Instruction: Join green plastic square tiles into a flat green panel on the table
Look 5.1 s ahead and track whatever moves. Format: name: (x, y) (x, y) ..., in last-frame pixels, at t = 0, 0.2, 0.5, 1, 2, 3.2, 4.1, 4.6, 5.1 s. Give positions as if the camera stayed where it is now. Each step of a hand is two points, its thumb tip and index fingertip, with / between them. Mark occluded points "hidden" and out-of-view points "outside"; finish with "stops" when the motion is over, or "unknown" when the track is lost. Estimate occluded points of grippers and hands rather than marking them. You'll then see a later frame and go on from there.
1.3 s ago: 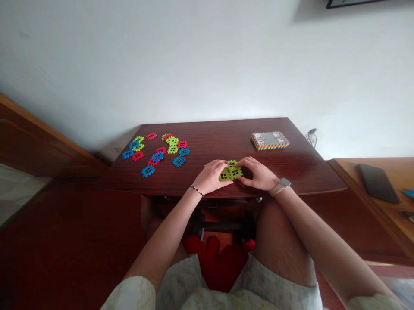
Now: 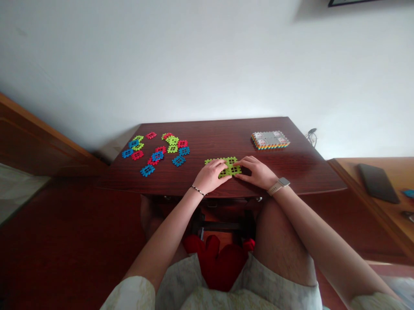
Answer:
left hand: (230, 176)/(229, 170) (230, 175)/(228, 170) (230, 175)/(229, 170) (230, 175)/(229, 170) (217, 166)/(223, 158) (229, 176)/(232, 163) (229, 176)/(229, 165) (229, 176)/(230, 167) (230, 175)/(232, 167)
right hand: (235, 175)/(233, 167) (235, 175)/(234, 166) (236, 175)/(235, 166) (236, 175)/(234, 167) (235, 173)/(230, 163) (234, 177)/(228, 166) (243, 171)/(238, 165) (242, 175)/(237, 166) (243, 175)/(237, 165)

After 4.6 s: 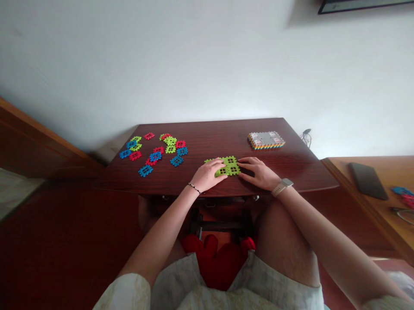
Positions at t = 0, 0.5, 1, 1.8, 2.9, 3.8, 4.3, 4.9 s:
green interlocking tile panel: (226, 167) (227, 167) (226, 168) (224, 168) (227, 170) (230, 162) (223, 154) (223, 154)
left hand: (226, 176)/(227, 167) (227, 175)/(229, 167) (227, 176)/(230, 169) (227, 176)/(230, 177) (224, 169)/(217, 154) (229, 174)/(225, 158) (237, 174)/(229, 156) (248, 171)/(242, 154)
right hand: (239, 174)/(234, 166) (239, 175)/(234, 165) (239, 174)/(234, 165) (239, 176)/(232, 167) (232, 178)/(229, 161) (232, 177)/(233, 153) (235, 178)/(234, 155) (237, 177)/(239, 148)

